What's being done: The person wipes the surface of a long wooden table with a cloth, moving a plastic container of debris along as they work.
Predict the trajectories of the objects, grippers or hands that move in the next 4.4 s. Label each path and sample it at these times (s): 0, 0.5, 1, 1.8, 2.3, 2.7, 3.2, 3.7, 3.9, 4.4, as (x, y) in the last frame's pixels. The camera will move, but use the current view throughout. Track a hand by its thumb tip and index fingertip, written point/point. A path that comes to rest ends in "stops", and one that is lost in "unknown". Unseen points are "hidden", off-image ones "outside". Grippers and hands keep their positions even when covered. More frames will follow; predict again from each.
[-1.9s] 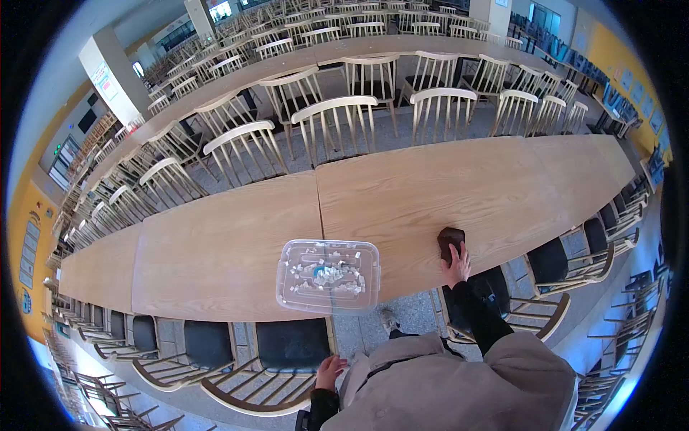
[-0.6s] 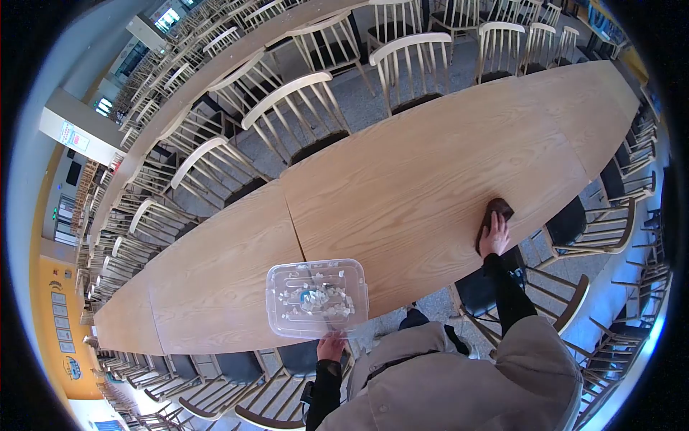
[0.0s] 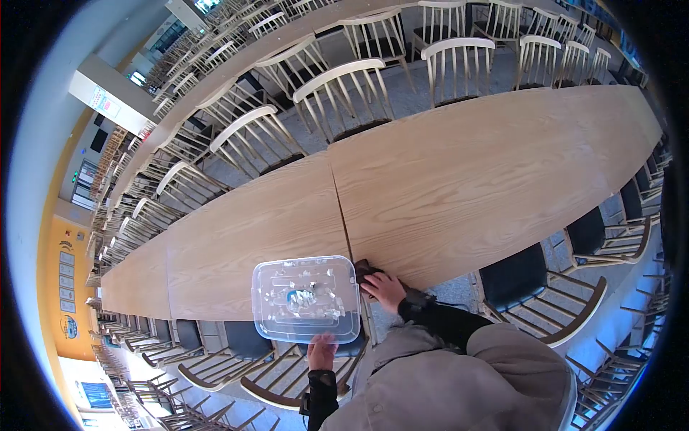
brown cloth: (366, 273) (504, 220) (346, 221) (510, 181) (342, 142) (307, 235) (323, 292) (317, 259) (318, 203) (297, 159)
clear plastic container of debris: (306, 298) (302, 311) (294, 308) (297, 296) (302, 321) (291, 333) (289, 349) (290, 348) (288, 348) (297, 353)
left hand: (322, 339)/(320, 335) (315, 349)/(314, 345) (315, 344)/(313, 340) (315, 331)/(313, 328) (328, 356)/(326, 352) (324, 363)/(320, 361) (319, 379)/(315, 375) (316, 375)/(313, 372) (318, 374)/(315, 372) (327, 381)/(323, 377)
right hand: (374, 295)/(363, 286) (499, 228)/(508, 216) (357, 244)/(348, 233) (496, 174)/(510, 170) (348, 156)/(342, 144) (328, 248)/(315, 243) (345, 299)/(330, 298) (336, 272)/(323, 266) (328, 216)/(321, 207) (300, 169)/(298, 158)

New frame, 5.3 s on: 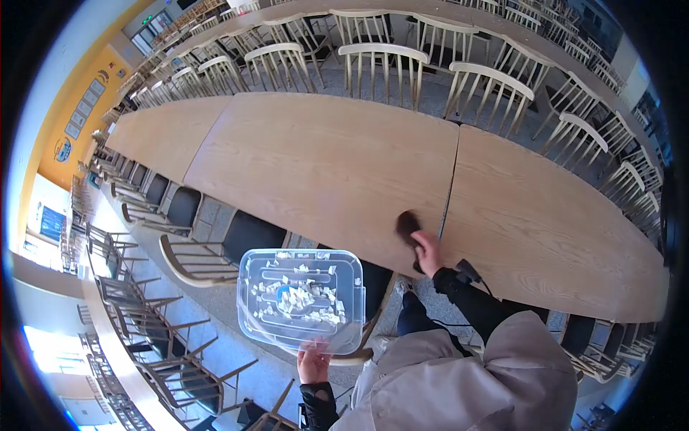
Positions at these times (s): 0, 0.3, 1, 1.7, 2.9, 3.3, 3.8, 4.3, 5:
brown cloth: (408, 227) (418, 237) (351, 236) (363, 377) (429, 377) (440, 385) (375, 365) (394, 248) (303, 207)
clear plastic container of debris: (300, 301) (288, 330) (266, 361) (228, 334) (232, 334) (241, 288) (215, 247) (217, 228) (213, 221)
wooden chair with black seat: (371, 293) (371, 293) (371, 293) (330, 323) (379, 323) (383, 316) (372, 310) stops
left hand: (314, 350)/(310, 342) (305, 379)/(301, 371) (299, 403)/(292, 396) (237, 376)/(237, 368) (248, 374)/(246, 368) (243, 326)/(244, 319) (207, 284)/(211, 278) (206, 265)/(210, 259) (199, 258)/(203, 253)
right hand: (419, 248)/(415, 237) (409, 259)/(411, 244) (362, 242)/(355, 236) (379, 353)/(364, 350) (439, 360)/(432, 360) (461, 364)/(450, 363) (403, 378)/(385, 363) (402, 249)/(414, 245) (289, 229)/(294, 214)

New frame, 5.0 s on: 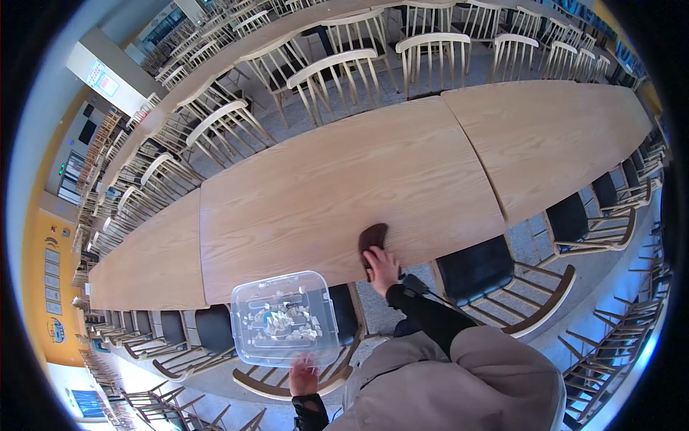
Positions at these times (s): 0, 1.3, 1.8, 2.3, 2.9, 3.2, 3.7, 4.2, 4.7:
brown cloth: (372, 242) (349, 193) (430, 190) (450, 162) (370, 110) (310, 132) (312, 217) (404, 170) (430, 176)
clear plastic container of debris: (284, 319) (275, 317) (276, 310) (275, 285) (274, 292) (274, 301) (276, 307) (285, 325) (300, 328)
left hand: (299, 364)/(297, 357) (296, 359)/(293, 354) (295, 350)/(295, 346) (292, 329)/(294, 321) (293, 331)/(297, 324) (297, 337)/(300, 332) (300, 341)/(297, 338) (305, 360)/(302, 353) (312, 359)/(316, 358)
right hand: (372, 271)/(368, 254) (359, 216)/(350, 203) (438, 202)/(435, 188) (439, 176)/(449, 159) (369, 125)/(368, 110) (321, 149)/(310, 140) (336, 228)/(320, 227) (417, 182)/(407, 167) (432, 195)/(427, 176)

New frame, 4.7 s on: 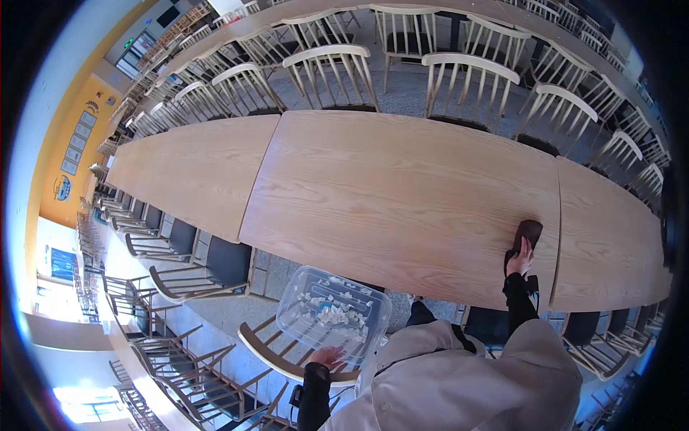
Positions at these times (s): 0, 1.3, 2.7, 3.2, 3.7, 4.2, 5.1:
brown cloth: (525, 237) (501, 197) (470, 167) (394, 122) (328, 252) (434, 134) (300, 230)
left hand: (332, 348)/(336, 348) (346, 338)/(352, 335) (354, 339)/(356, 336) (353, 341)/(352, 338) (355, 339)/(357, 337) (354, 336)/(355, 335) (357, 336)/(361, 334)
right hand: (517, 254)/(524, 236) (491, 208)/(498, 194) (458, 180)/(467, 166) (395, 140)/(392, 126) (354, 264)/(340, 262) (434, 150)/(432, 137) (327, 245)/(311, 243)

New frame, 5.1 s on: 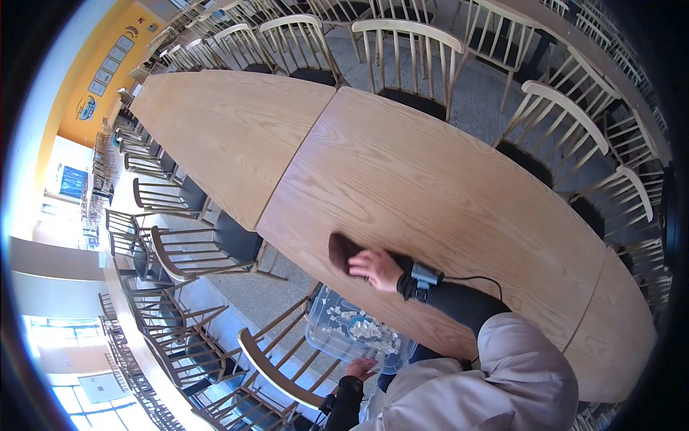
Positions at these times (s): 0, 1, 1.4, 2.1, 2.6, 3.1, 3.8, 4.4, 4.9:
brown cloth: (344, 251) (395, 322) (479, 308) (450, 366) (446, 387) (443, 388) (395, 411) (354, 419) (373, 421)
clear plastic container of debris: (358, 330) (369, 331) (372, 333) (356, 321) (336, 327) (307, 328) (190, 342) (207, 326) (224, 323)
wooden chair with black seat: (299, 345) (299, 345) (299, 345) (299, 345) (299, 345) (299, 345) (299, 345) (326, 354) (348, 357)
left hand: (367, 361)/(372, 359) (374, 368)/(377, 361) (370, 363)/(375, 363) (354, 351)/(359, 351) (336, 354)/(341, 353) (316, 361)/(319, 355) (206, 370)/(206, 366) (217, 357)/(217, 352) (230, 355)/(233, 350)
right hand: (371, 276)/(355, 271) (423, 333)/(409, 333) (471, 331)/(470, 322) (452, 378)/(457, 367) (448, 398)/(456, 388) (449, 397)/(455, 386) (405, 422)/(410, 413) (362, 408)/(363, 402) (387, 412)/(386, 410)

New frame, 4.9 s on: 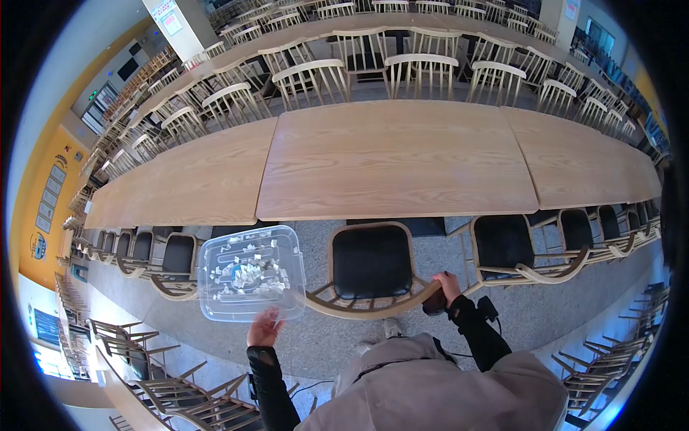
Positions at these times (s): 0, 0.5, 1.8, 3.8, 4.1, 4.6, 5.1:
brown cloth: (435, 302) (478, 309) (365, 187) (308, 158) (272, 181) (430, 195) (293, 129)
clear plastic container of debris: (251, 274) (260, 269) (213, 220) (219, 192) (226, 193) (229, 191) (218, 196)
wooden chair with black seat: (371, 269) (408, 269) (396, 248) stops
left hand: (266, 315)/(267, 309) (274, 304)/(275, 299) (214, 255)/(213, 252) (218, 219)/(218, 217) (225, 219)/(227, 215) (228, 217)/(230, 213) (223, 220)/(221, 218)
right hand: (436, 276)/(435, 280) (484, 285)/(482, 285) (374, 185)/(379, 180) (302, 174)/(305, 168) (279, 196)/(274, 185) (421, 191)/(436, 188) (293, 145)/(291, 135)

